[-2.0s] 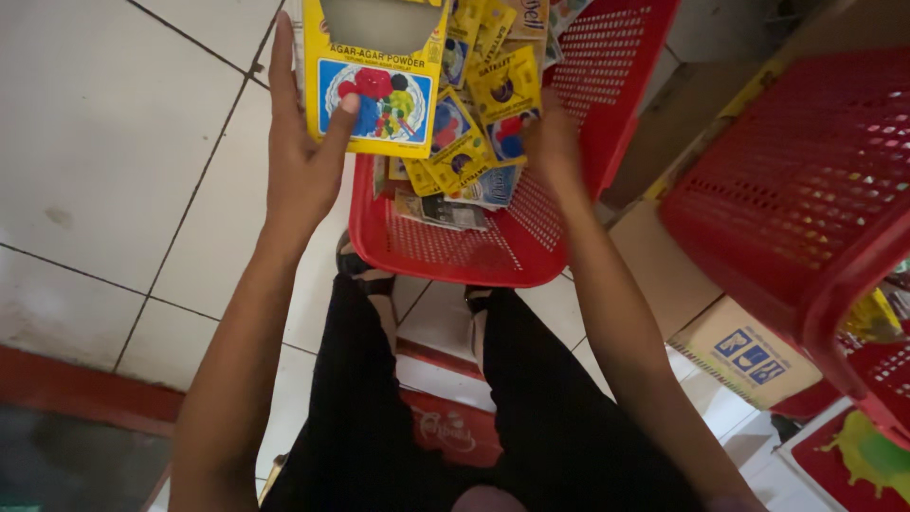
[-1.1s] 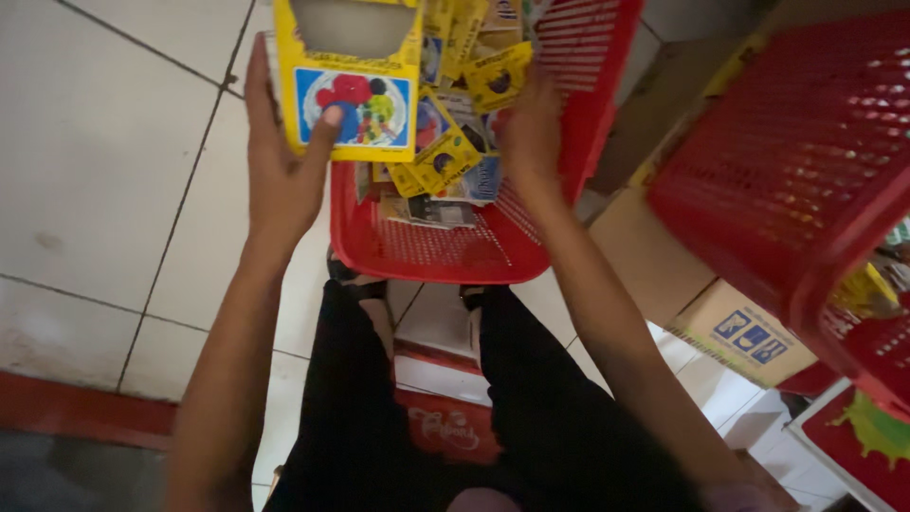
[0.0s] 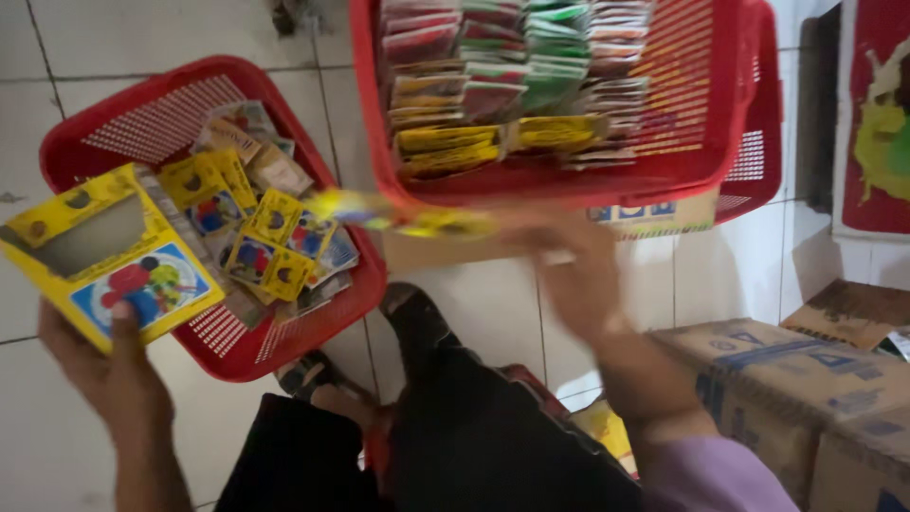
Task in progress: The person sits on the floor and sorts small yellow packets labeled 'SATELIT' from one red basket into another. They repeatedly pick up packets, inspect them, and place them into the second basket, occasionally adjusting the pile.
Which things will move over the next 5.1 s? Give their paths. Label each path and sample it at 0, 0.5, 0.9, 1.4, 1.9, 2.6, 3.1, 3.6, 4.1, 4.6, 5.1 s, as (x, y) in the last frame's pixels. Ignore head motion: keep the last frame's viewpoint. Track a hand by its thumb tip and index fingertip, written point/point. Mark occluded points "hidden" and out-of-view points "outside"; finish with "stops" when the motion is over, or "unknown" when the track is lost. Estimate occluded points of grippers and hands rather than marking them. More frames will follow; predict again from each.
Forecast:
yellow agar-agar powder box: (114, 256) (151, 260) (194, 260) (194, 264) (191, 264) (47, 267) (91, 315) (61, 316) outside outside (242, 230)
yellow SATELIT packet: (398, 218) (569, 136) (537, 129) (545, 129) (556, 142) (536, 152) hidden hidden hidden hidden hidden
yellow SATELIT packet: (291, 225) (291, 225) (291, 225) (291, 225) (291, 225) (291, 225) (291, 225) (277, 219) (211, 233) (267, 20) (405, 206)
yellow SATELIT packet: (270, 267) (270, 267) (270, 267) (270, 267) (270, 267) (270, 267) (270, 267) (270, 267) (199, 312) (54, 451) (286, 387)
left hand: (123, 305)/(58, 282) (139, 296)/(78, 272) (183, 297)/(126, 263) (183, 301)/(130, 267) (181, 300)/(127, 272) (45, 323)/outside (80, 352)/(33, 336) (50, 357)/outside (35, 326)/(8, 300) outside/(36, 406) (248, 344)/(268, 306)
right hand: (520, 233)/(502, 214) (635, 140)/(618, 121) (576, 155)/(563, 139) (610, 161)/(584, 136) (615, 171)/(583, 147) (563, 148)/(562, 146) (350, 273)/(337, 269) (277, 268)/(280, 249) (204, 232)/(194, 213) (304, 54)/outside (471, 213)/(455, 169)

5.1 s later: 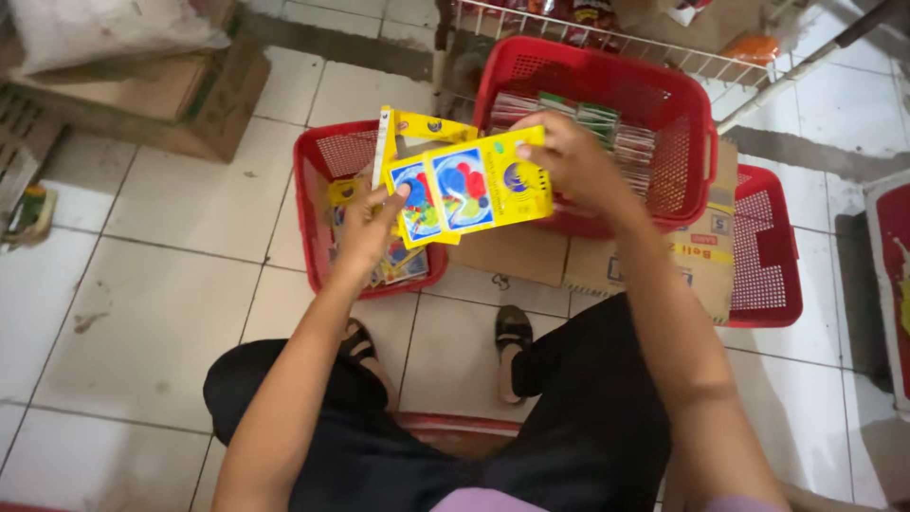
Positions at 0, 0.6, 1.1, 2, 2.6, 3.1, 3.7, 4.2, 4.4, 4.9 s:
yellow agar-agar powder box: (424, 139) (469, 106) (443, 105) (413, 116) stops
yellow SATELIT packet: (491, 181) (492, 159) (622, 151) (623, 213) (616, 215) (615, 223) (595, 219) (589, 212) (585, 212) (580, 223)
yellow SATELIT packet: (418, 203) (482, 147) (622, 132) (623, 195) (616, 200) (615, 208) (594, 204) (590, 196) (586, 196) (582, 209)
left hand: (405, 190)/(412, 192) (460, 157)/(466, 166) (434, 123)/(438, 120) (397, 128)/(403, 135) (397, 128)/(401, 136) (397, 130)/(402, 137) (396, 130)/(402, 137) (392, 133)/(398, 139) (395, 132)/(400, 138) (400, 129)/(402, 137)
right hand: (524, 148)/(521, 131) (526, 160)/(542, 116) (645, 153)/(658, 141) (663, 198)/(653, 189) (662, 204)/(651, 196) (658, 210)/(646, 204) (629, 212)/(608, 196) (619, 204)/(612, 196) (610, 202)/(613, 198) (605, 208)/(610, 208)

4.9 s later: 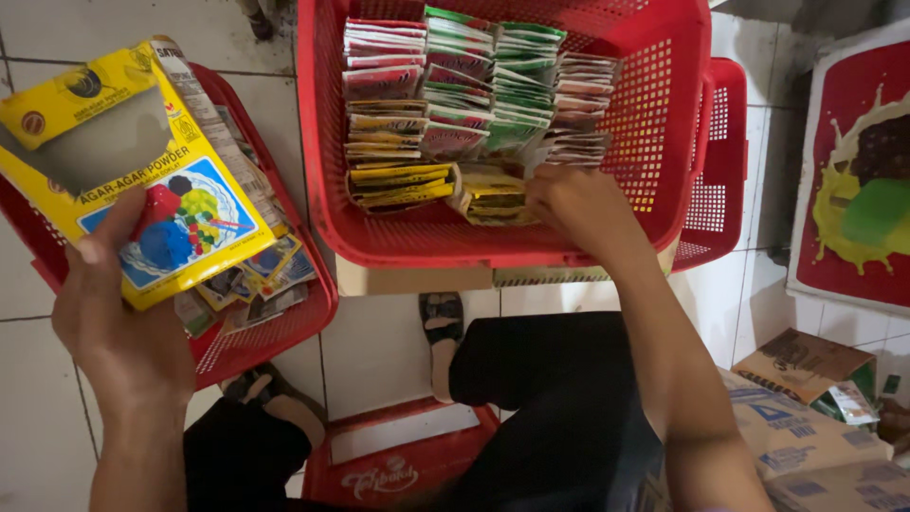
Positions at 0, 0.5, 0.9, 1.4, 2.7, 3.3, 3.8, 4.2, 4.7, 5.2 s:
yellow agar-agar powder box: (136, 174) (125, 175) (124, 179) (122, 179) (103, 188) (91, 189) (87, 192) (79, 194) (68, 192) (51, 199)
bundle of yellow SATELIT packets: (495, 196) (509, 157) (497, 154) (494, 154) (496, 166) (505, 165) (499, 159) (497, 154) (501, 152) (505, 172)
left hand: (85, 245)/(137, 199) (73, 244)/(126, 198) (76, 250)/(127, 202) (83, 251)/(127, 203) (59, 264)/(112, 210) (39, 273)/(94, 216) (36, 277)/(90, 217) (29, 277)/(87, 218) (29, 274)/(82, 217) (24, 277)/(74, 218)
right hand: (533, 205)/(540, 204) (530, 183)/(536, 143) (534, 161)/(530, 145) (528, 161)/(526, 148) (527, 161)/(531, 157) (520, 191)/(529, 155) (524, 162)/(526, 158) (525, 158)/(531, 152) (535, 157)/(522, 155) (516, 190)/(505, 139)

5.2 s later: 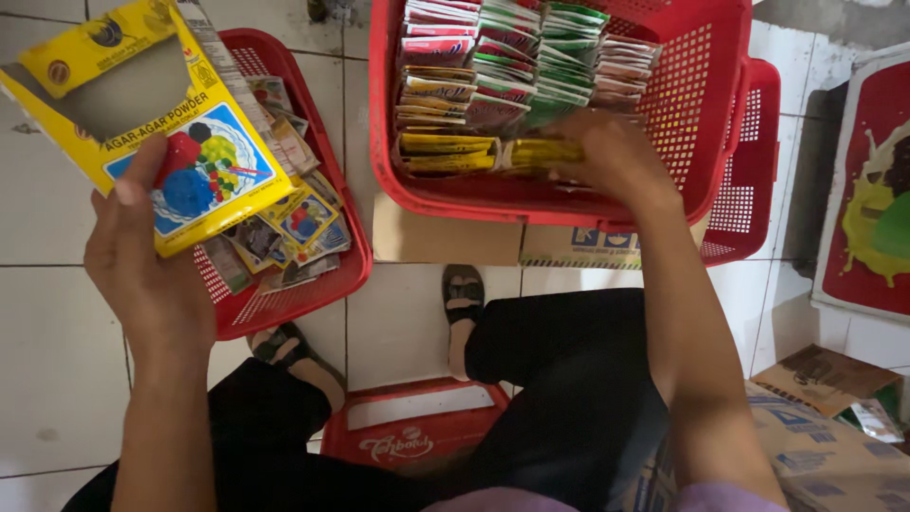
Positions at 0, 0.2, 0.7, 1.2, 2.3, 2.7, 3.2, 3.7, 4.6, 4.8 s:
yellow agar-agar powder box: (149, 121) (148, 115) (117, 158) (9, 237) outside (141, 167) (156, 121) (139, 151) (112, 250) (91, 234)
yellow SATELIT packet: (303, 216) (303, 216) (303, 216) (303, 216) (260, 183) (581, 76) (531, 74) outside (211, 133) (185, 145)
bundle of yellow SATELIT packets: (543, 154) (543, 153) (502, 175) (502, 175) (502, 175) (502, 175) (515, 155) (498, 204) (230, 286) (213, 279)
left hand: (125, 185)/(161, 144) (126, 179)/(160, 140) (135, 210)/(111, 160) (31, 274)/outside (29, 237)/outside (169, 200)/(125, 165) (196, 169)/(157, 127) (213, 233)/(187, 176) (203, 333)/(182, 280) (184, 320)/(148, 264)
right hand: (553, 171)/(548, 121) (550, 182)/(546, 129) (467, 170)/(482, 84) (306, 245)/(291, 232) (309, 207)/(302, 195) (600, 127)/(584, 88) (552, 125)/(549, 126) (612, 121)/(608, 107) (277, 246)/(308, 208) (252, 224)/(279, 201)

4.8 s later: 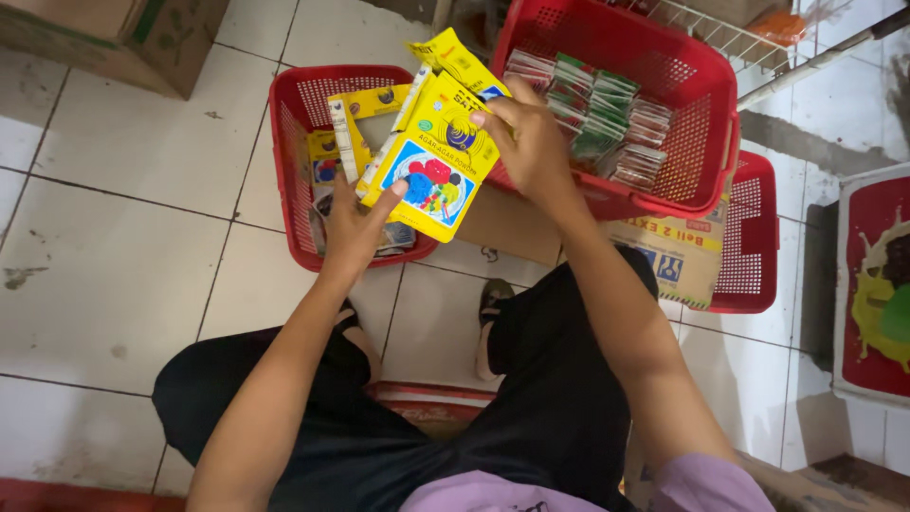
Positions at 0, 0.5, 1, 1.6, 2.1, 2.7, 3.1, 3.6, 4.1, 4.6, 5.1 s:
yellow agar-agar powder box: (367, 125) (361, 121) (367, 127) (361, 119) (372, 115) (380, 121) (374, 120) (364, 126) (358, 123) (359, 134) (346, 126)
yellow SATELIT packet: (462, 67) (494, 51) (493, 77) (481, 78) (508, 52) (477, 65) (466, 79) (532, 53) (449, 88) (438, 103) (433, 116)
bundle of yellow SATELIT packets: (434, 156) (434, 145) (428, 158) (420, 160) (438, 154) (441, 160) (431, 164) (432, 153) (414, 175) (404, 182) (393, 183)
left hand: (401, 186)/(372, 163) (387, 176)/(376, 158) (380, 182)/(388, 179) (387, 182)/(358, 146) (397, 181)/(370, 149) (403, 185)/(383, 159) (398, 179)/(381, 158) (393, 171)/(370, 159) (385, 168)/(365, 152) (382, 173)/(374, 170) (376, 167)/(367, 160)
right hand: (477, 118)/(484, 117) (507, 109)/(508, 100) (494, 151)/(502, 136) (475, 144)/(500, 144) (483, 137)/(506, 108) (479, 138)/(494, 131) (481, 132)/(481, 129) (524, 108)/(526, 84) (458, 149)/(458, 143) (448, 164)/(466, 158) (443, 179)/(451, 169)

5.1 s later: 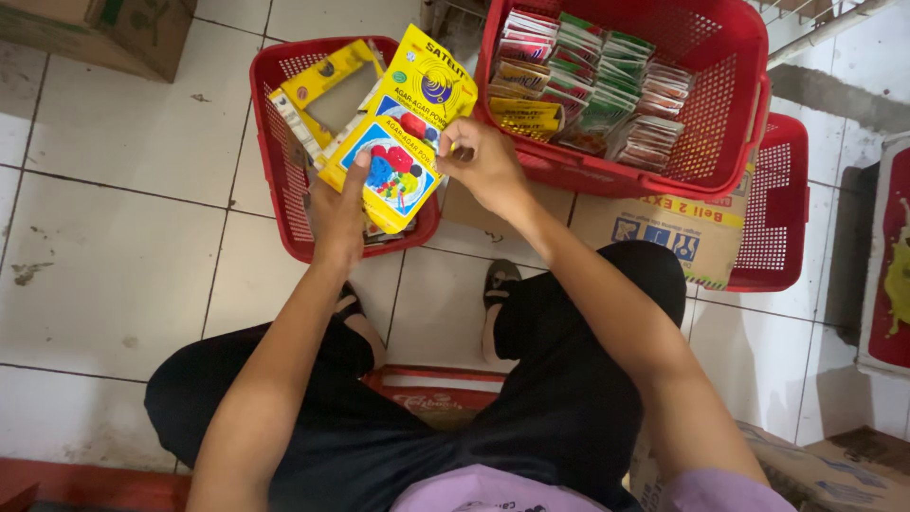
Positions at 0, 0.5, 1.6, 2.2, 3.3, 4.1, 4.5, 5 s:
yellow agar-agar powder box: (330, 111) (353, 101) (335, 102) (357, 99) (387, 89) (387, 86) (326, 95) (228, 147)
yellow SATELIT packet: (422, 97) (450, 111) (426, 146) (438, 152) hidden hidden hidden hidden
bundle of yellow SATELIT packets: (384, 171) (403, 167) (400, 163) (411, 168) (715, 71) (595, 152) (590, 141) (570, 118)
left hand: (362, 155)/(355, 146) (381, 160)/(364, 144) (348, 151)/(352, 145) (384, 161)/(373, 148) (384, 110)/(396, 102) (382, 101)/(395, 98) (317, 111)/(341, 100) (223, 159)/(248, 153)
right hand: (437, 164)/(446, 154) (487, 103)/(498, 67) (446, 163)/(445, 150) (446, 171)/(443, 155) (718, 98)/(739, 72) (615, 154)/(613, 127) (604, 139)/(612, 106) (399, 192)/(398, 186)

